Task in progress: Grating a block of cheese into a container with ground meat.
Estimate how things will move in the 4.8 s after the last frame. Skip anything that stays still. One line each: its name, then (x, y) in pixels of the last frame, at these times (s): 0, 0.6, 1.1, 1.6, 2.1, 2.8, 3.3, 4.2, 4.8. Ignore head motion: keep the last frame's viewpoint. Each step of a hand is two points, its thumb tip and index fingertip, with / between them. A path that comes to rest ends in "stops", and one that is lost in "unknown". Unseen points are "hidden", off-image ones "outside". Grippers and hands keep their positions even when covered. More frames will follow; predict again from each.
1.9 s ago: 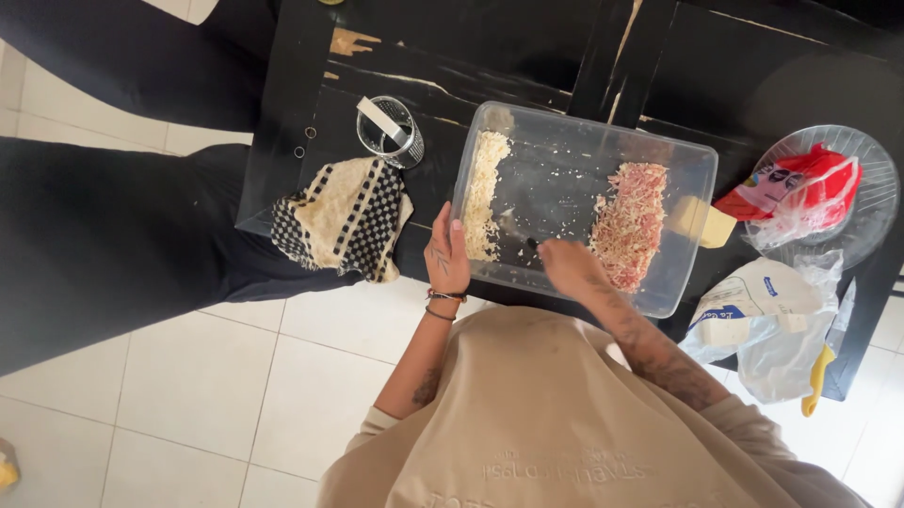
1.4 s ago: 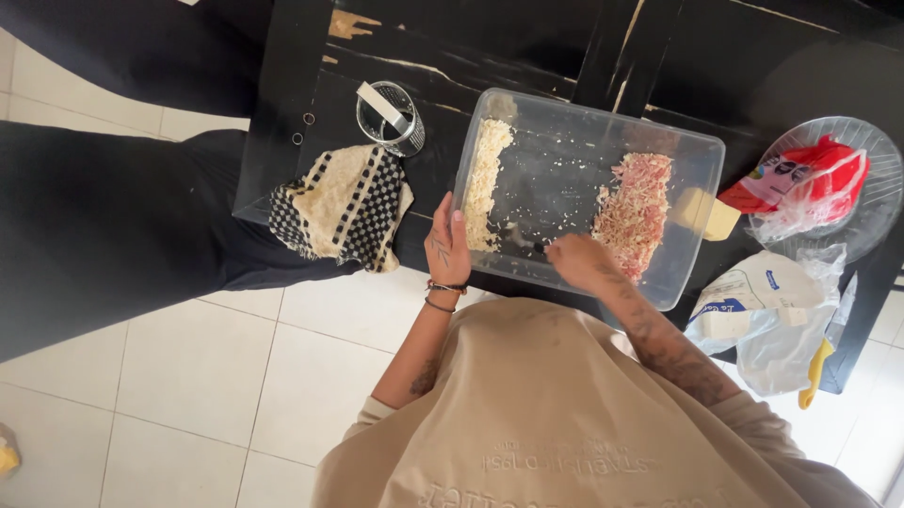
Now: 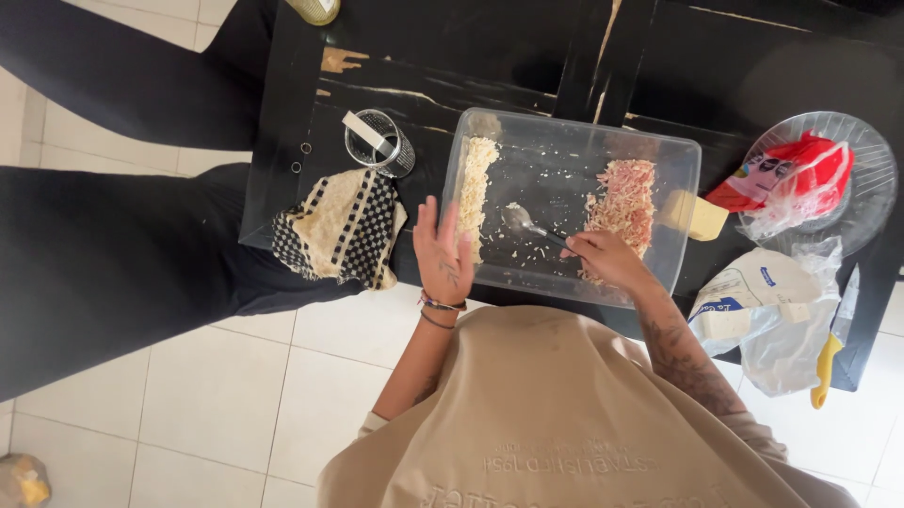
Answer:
clear plastic container: (569, 209) (569, 209) (569, 209) (572, 207) (570, 184) (558, 169) (536, 174) (515, 154) (515, 154)
black-handled spoon: (542, 231) (532, 220) (542, 211) (685, 232) (727, 271) (694, 254) (695, 262) stops
yellow cheese block: (695, 216) (695, 216) (695, 216) (695, 216) (695, 216) (695, 216) (682, 213) (689, 327) (701, 304)
yellow-handled knife: (836, 336) (836, 336) (836, 336) (836, 336) (836, 336) (836, 336) (836, 336) (836, 336) (814, 360)
left hand: (466, 234)/(451, 204) (495, 234)/(495, 188) (482, 227)/(467, 193) (524, 248)/(509, 221) (465, 161)/(463, 122) (515, 184)/(506, 146) (487, 167)/(489, 128) (669, 346)/(710, 288) (705, 329)/(710, 285)
right hand: (570, 242)/(567, 258) (558, 232)/(557, 231) (566, 231)/(569, 229) (674, 262)/(686, 256) (713, 291)/(713, 299) (667, 263)/(696, 252) (665, 231)/(694, 194) (671, 353)/(701, 304) (800, 375)/(827, 372)

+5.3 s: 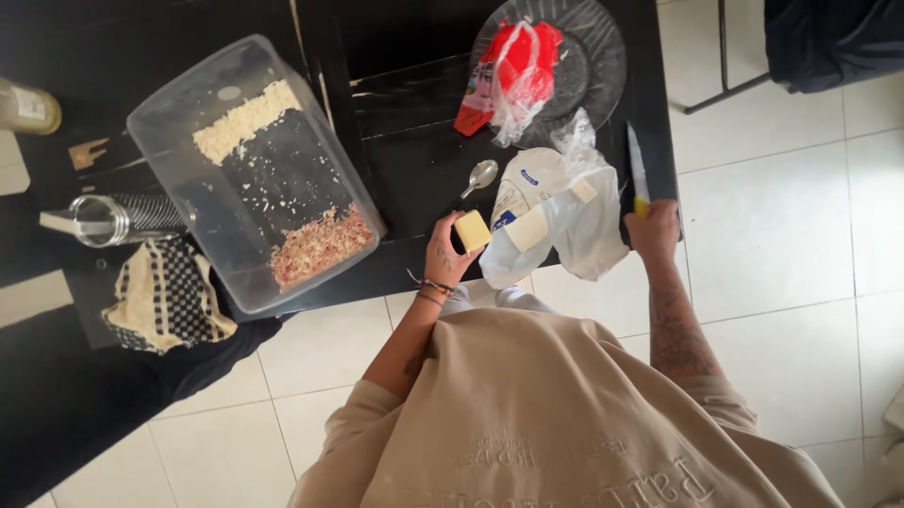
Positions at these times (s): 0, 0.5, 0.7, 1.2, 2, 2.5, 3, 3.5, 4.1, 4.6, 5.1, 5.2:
yellow cheese block: (472, 230) (465, 237) (465, 237) (465, 237) (465, 237) (465, 237) (454, 244) stops
yellow-handled knife: (641, 196) (571, 231) (524, 260) (480, 273) (475, 275) (475, 274) (502, 257) (472, 256) (472, 260) stops
left hand: (482, 244)/(460, 213) (450, 235)/(444, 201) (434, 222)/(425, 195) (423, 166)/(406, 139) (471, 180)/(463, 153) (469, 178)/(461, 151) (446, 253)/(456, 227) (428, 230)/(405, 182) (476, 166)/(474, 145) (471, 167)/(470, 151) (471, 170)/(473, 158) (471, 172)/(473, 161)
right hand: (632, 216)/(655, 207) (563, 251)/(573, 237) (523, 282)/(532, 266) (478, 290)/(494, 292) (475, 287)/(491, 288) (476, 288)/(491, 288) (498, 272)/(513, 277) (470, 274)/(486, 274) (471, 275)/(486, 278) stops

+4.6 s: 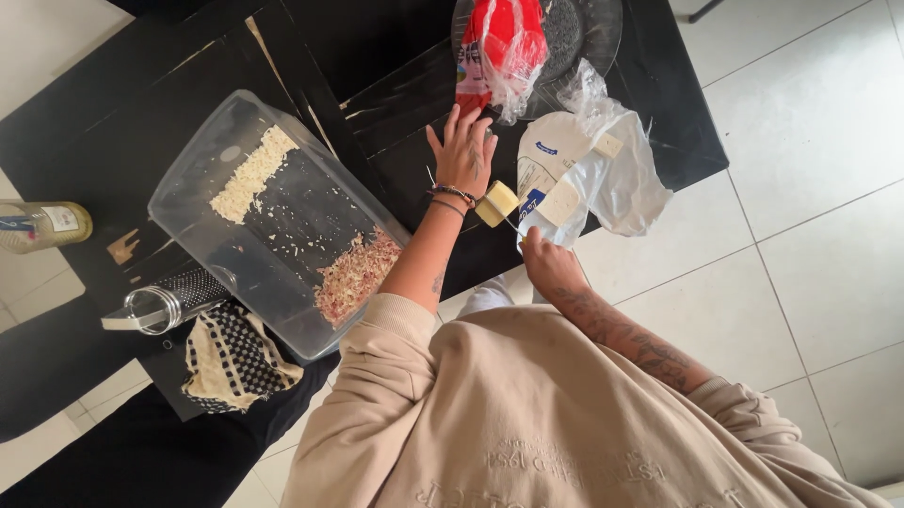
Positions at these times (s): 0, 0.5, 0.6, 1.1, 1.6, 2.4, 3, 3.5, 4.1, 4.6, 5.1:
yellow-handled knife: (517, 230) (517, 231) (517, 232) (520, 233) (519, 232) (522, 232) (524, 236) (529, 237) (529, 241) (523, 247) (522, 249)
left hand: (493, 136)/(488, 121) (494, 139)/(492, 127) (495, 142)/(493, 129) (496, 143)/(496, 134) (498, 144)/(502, 135) (494, 149)/(506, 133) (494, 147)/(497, 123) (501, 149)/(500, 117) (505, 150)/(501, 121) (475, 163)/(469, 150) (513, 225)/(491, 193)

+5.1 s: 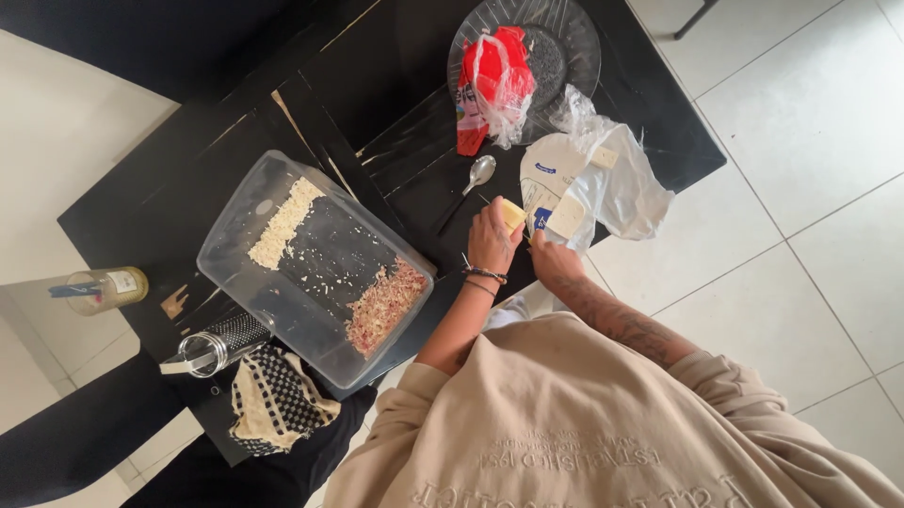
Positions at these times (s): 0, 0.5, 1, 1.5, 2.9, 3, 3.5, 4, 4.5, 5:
yellow cheese block: (511, 216) (514, 216) (522, 210) (495, 161) (428, 210) (411, 222) (411, 195) (420, 186) (418, 180) (377, 202)
yellow-handled knife: (530, 238) (530, 236) (536, 232) (589, 218) (603, 116) stops
round metal grater: (223, 344) (223, 344) (223, 344) (223, 344) (223, 344) (223, 344) (255, 303) (192, 339) (297, 263) (347, 281)
left hand: (522, 223)/(498, 195) (529, 237)/(500, 192) (523, 228)/(525, 188) (501, 161)/(475, 156) (447, 212)/(401, 195) (429, 225)/(375, 209) (251, 276)/(219, 308) (216, 312)/(219, 309) (372, 271)/(359, 281) (408, 311)/(389, 321)
right hand: (528, 251)/(542, 244) (532, 248)/(543, 243) (534, 247)/(547, 239) (585, 227)/(598, 216) (442, 225)/(404, 180) (426, 236)/(384, 196) (407, 220)/(388, 182) (410, 205)/(401, 168) (406, 195)/(401, 160) (369, 214)/(357, 187)

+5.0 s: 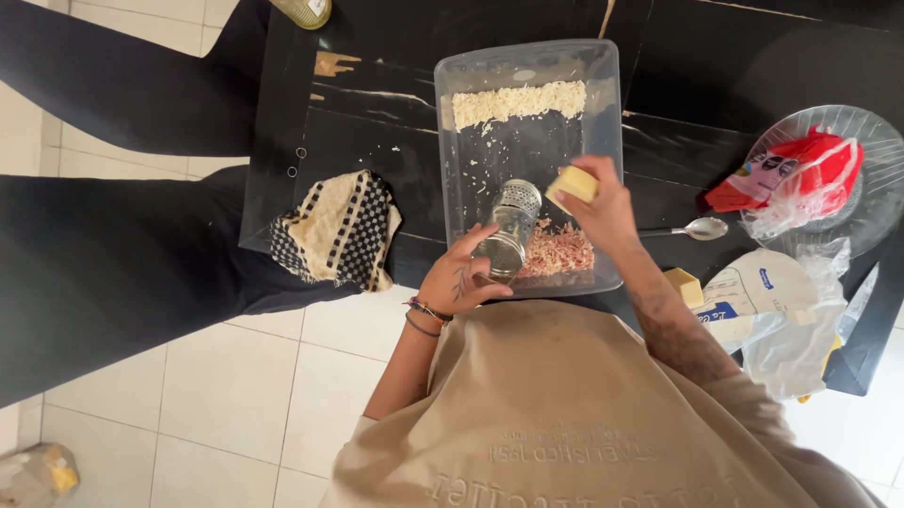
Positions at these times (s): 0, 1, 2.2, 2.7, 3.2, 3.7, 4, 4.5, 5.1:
yellow cheese block: (572, 189) (521, 211) (523, 212) (520, 209) (515, 200) (533, 197) (531, 201) (527, 225) (535, 206)
round metal grater: (508, 230) (504, 244) (504, 250) (503, 255) (503, 254) (504, 245) (505, 243) (513, 238) (513, 235)
left hand: (508, 297)/(478, 284) (502, 280)/(466, 286) (495, 273)/(472, 283) (500, 278)/(471, 286) (497, 273)/(471, 284) (496, 272)/(469, 282) (487, 255)/(488, 207) (496, 232)/(489, 226) (492, 237)/(487, 219)
right hand: (559, 191)/(577, 162) (511, 216)/(507, 195) (503, 224)/(511, 205) (501, 212)/(510, 199) (498, 204)/(508, 190) (520, 195)/(526, 182) (521, 198)/(528, 184) (522, 231)/(521, 208) (528, 215)/(532, 198)

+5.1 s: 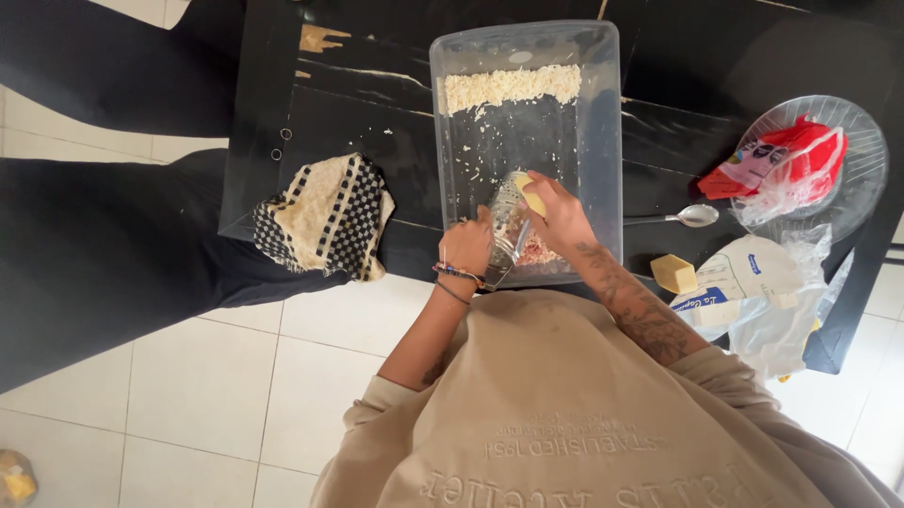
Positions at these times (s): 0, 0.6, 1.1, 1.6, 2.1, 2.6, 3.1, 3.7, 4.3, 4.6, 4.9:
yellow cheese block: (531, 196) (532, 200) (518, 199) (513, 178) (547, 179) (531, 193) (519, 206) (555, 181) (534, 193) (525, 201) (521, 200)
right hand: (524, 206)/(528, 188) (525, 206)/(527, 187) (515, 209)/(514, 188) (511, 184)/(512, 167) (540, 170)/(551, 155) (533, 209)/(535, 184) (531, 224)/(514, 202) (553, 191)/(552, 167) (532, 203)/(534, 182) (528, 213)/(527, 191) (528, 214)/(520, 190)

